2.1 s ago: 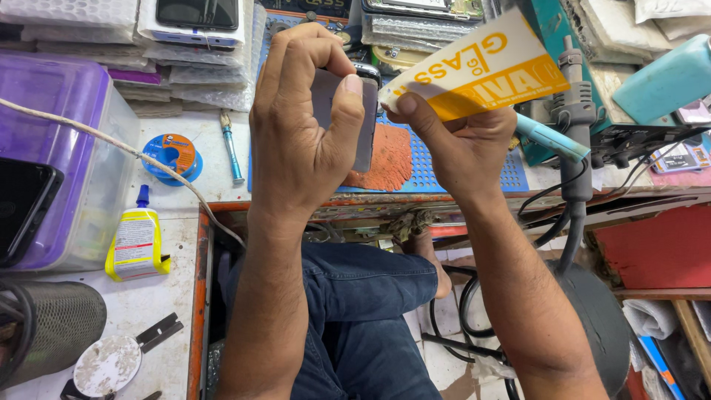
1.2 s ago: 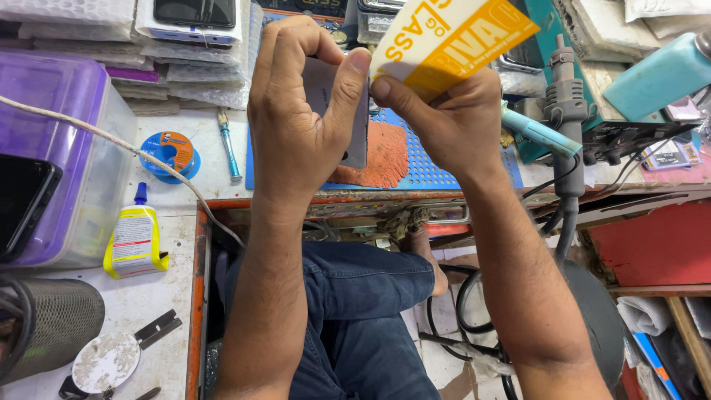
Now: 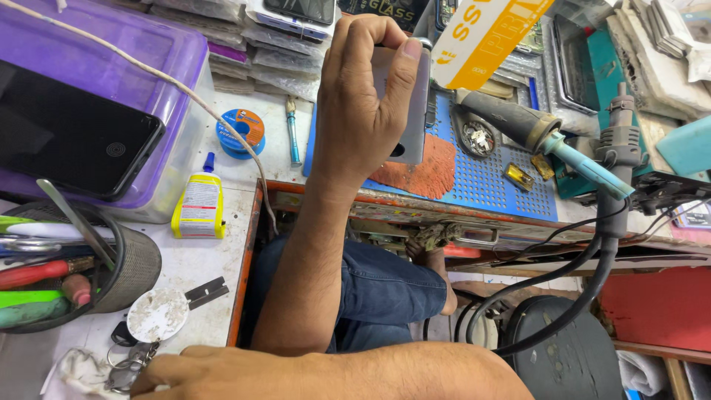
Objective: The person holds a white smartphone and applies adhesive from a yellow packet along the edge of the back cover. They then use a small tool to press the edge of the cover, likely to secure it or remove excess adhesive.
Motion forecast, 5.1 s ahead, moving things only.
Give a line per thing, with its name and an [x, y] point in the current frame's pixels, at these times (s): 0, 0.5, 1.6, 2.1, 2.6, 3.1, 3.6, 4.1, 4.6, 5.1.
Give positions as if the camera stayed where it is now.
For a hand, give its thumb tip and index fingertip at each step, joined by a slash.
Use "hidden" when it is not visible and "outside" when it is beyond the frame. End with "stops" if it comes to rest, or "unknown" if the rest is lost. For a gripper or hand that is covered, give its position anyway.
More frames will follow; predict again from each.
white smartphone: [396, 102] [385, 95] [386, 92] [385, 92] [387, 91] [386, 92] [386, 92] [383, 95] [384, 94] [394, 97]
yellow and white glass packet: [487, 33] [458, 17] [434, 27] [433, 28] [437, 28] [437, 29] [436, 28] [439, 18] [445, 25] [480, 32]
white bottle with purple needle tip: [358, 210] [456, 101] [505, 19] [512, 19] [535, 29] [533, 27] [553, 28] [268, 344] hidden hidden
left hand: [414, 46]/[395, 55] [392, 37]/[375, 41] [378, 34]/[368, 29] [375, 37]/[368, 33] [376, 36]/[366, 33] [377, 40]/[368, 35] [377, 40]/[368, 37] [379, 46]/[366, 26] [382, 44]/[372, 38] [388, 53]/[379, 49]
right hand: outside [439, 150]/[484, 73] [567, 77]/[560, 7] [572, 81]/[561, 15] [572, 89]/[559, 23] [561, 82]/[541, 18] [570, 84]/[559, 16] outside/[274, 304] [269, 391]/[242, 320] [440, 53]/[451, 29]

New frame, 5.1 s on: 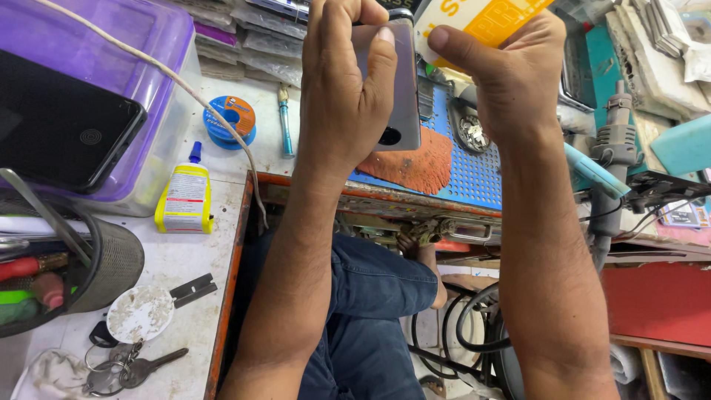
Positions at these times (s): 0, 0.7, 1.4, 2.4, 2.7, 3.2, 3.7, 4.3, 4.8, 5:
white smartphone: [389, 84] [386, 90] [387, 94] [387, 95] [386, 94] [390, 94] [392, 95] stops
yellow and white glass packet: [483, 17] [486, 27] [486, 42] [502, 64] [501, 76] [515, 83] [498, 101] [485, 114] [495, 116] [510, 111]
left hand: [383, 35]/[374, 31] [412, 27]/[377, 31] [410, 25]/[378, 19] [410, 32]/[378, 9] [412, 34]/[380, 11] [420, 34]/[386, 19] [426, 34]/[386, 32] [426, 34]/[387, 29] [436, 43]/[396, 37] [435, 41]/[391, 46]
right hand: [439, 38]/[453, 12] [423, 54]/[444, 27] [421, 62]/[447, 34] [428, 68]/[449, 56] [437, 79]/[461, 72] [437, 89]/[448, 80] [434, 88]/[443, 82] [431, 91]/[452, 86] [437, 92]/[461, 85] [442, 93]/[449, 87]

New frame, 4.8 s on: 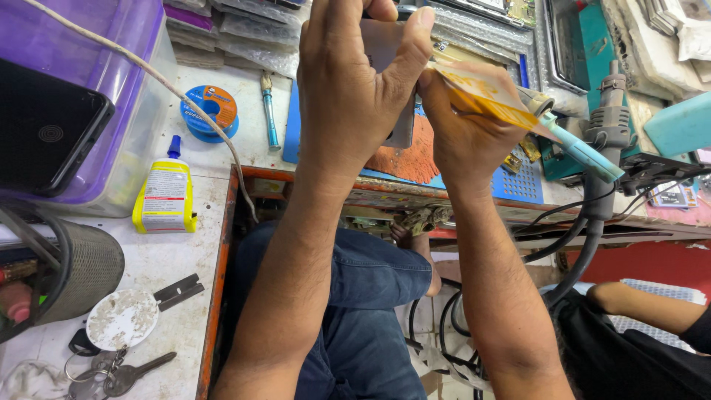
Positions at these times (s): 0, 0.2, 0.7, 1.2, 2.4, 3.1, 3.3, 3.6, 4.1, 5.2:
white smartphone: [387, 80] [385, 82] [384, 80] [357, 126] [348, 197] [349, 180] [347, 177] [341, 173] [345, 175] [369, 179]
yellow and white glass packet: [489, 100] [504, 95] [576, 90] [464, 151] [460, 169] [368, 66] [367, 60] stops
small razor blade: [179, 292] [179, 292] [179, 292] [179, 292] [179, 292] [179, 292] [179, 292] [181, 301] [185, 316] [398, 161]
left hand: [425, 22]/[381, 16] [424, 20]/[377, 26] [401, 25]/[360, 32] [356, 130]/[293, 113] [375, 148]/[331, 134] [355, 110]/[322, 113] [354, 106]/[319, 102] [356, 96]/[320, 94] [358, 103]/[329, 97] [393, 110]/[358, 108]
right hand: [428, 75]/[453, 68] [433, 76]/[441, 71] [511, 100]/[513, 86] [494, 183]/[496, 163] [481, 203]/[480, 186] [405, 77]/[423, 44] [388, 103]/[399, 65] [121, 369]/[63, 350] [212, 352]/[168, 325] [402, 172]/[414, 157]

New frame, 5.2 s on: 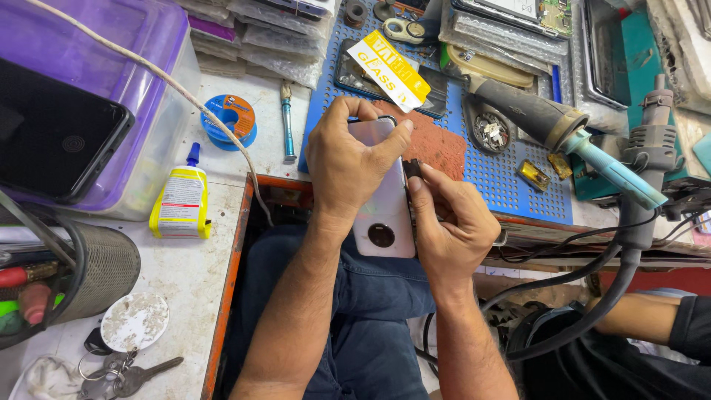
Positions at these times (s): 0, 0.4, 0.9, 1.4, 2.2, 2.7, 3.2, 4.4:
small razor blade: [412, 170] [412, 168] [407, 163] [409, 160] [404, 160] [407, 154] [405, 159] [403, 168]
left hand: [406, 121]/[371, 119] [406, 122]/[370, 119] [405, 120]/[369, 120] [403, 119]/[368, 119] [402, 120]/[374, 122] [404, 120]/[380, 119] [402, 125]/[383, 124] [403, 129]/[386, 127]
right hand: [414, 183]/[426, 169] [413, 180]/[426, 166] [411, 177]/[419, 164] [415, 171]/[421, 155] [416, 165]/[419, 152] [418, 167]/[423, 154] [417, 168]/[417, 155] [421, 170]/[415, 158]

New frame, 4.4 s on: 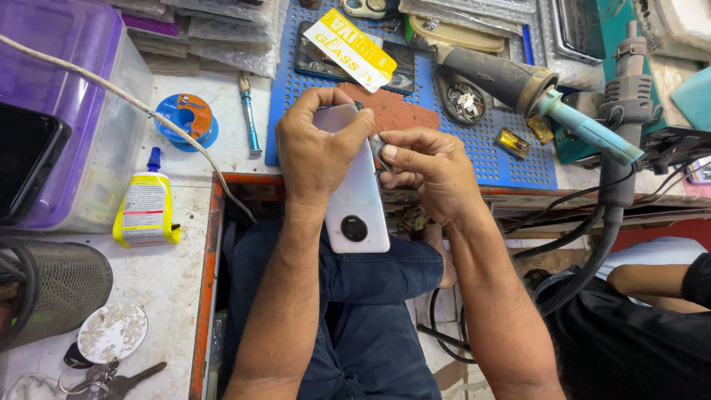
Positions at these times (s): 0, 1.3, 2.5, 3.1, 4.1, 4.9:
left hand: [365, 108]/[348, 109] [366, 106]/[349, 107] [365, 109]/[350, 107] [366, 109]/[351, 108] [356, 100]/[338, 99] [364, 98]/[343, 97]
right hand: [392, 150]/[386, 138] [392, 165]/[395, 149] [392, 159]/[387, 145] [395, 157]/[387, 147] [325, 280]/[358, 207] [253, 387]/[247, 324]

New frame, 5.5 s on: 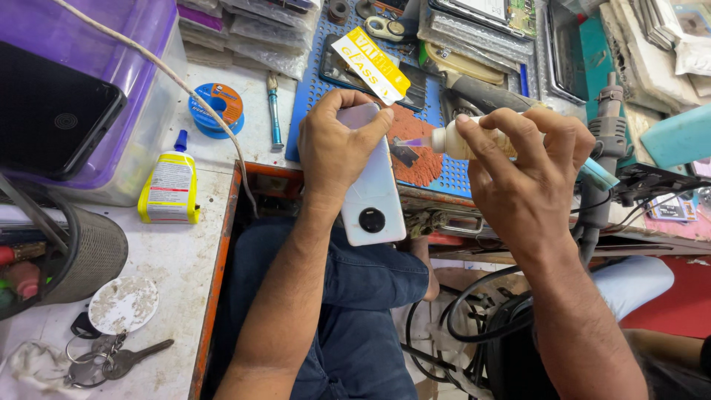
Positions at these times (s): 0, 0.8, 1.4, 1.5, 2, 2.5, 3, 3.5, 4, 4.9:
white bottle with purple needle tip: [483, 138] [489, 133] [487, 135] [495, 137] [190, 397] [154, 397] [154, 397] [154, 397] hidden hidden
right hand: [482, 148]/[464, 127] [494, 143]/[466, 124] [490, 148]/[467, 126] [495, 147]/[476, 123] outside/[193, 367] [387, 189]/[404, 159] [408, 156]/[408, 143] [407, 157]/[406, 146] [405, 159]/[397, 148] [408, 165]/[408, 151]

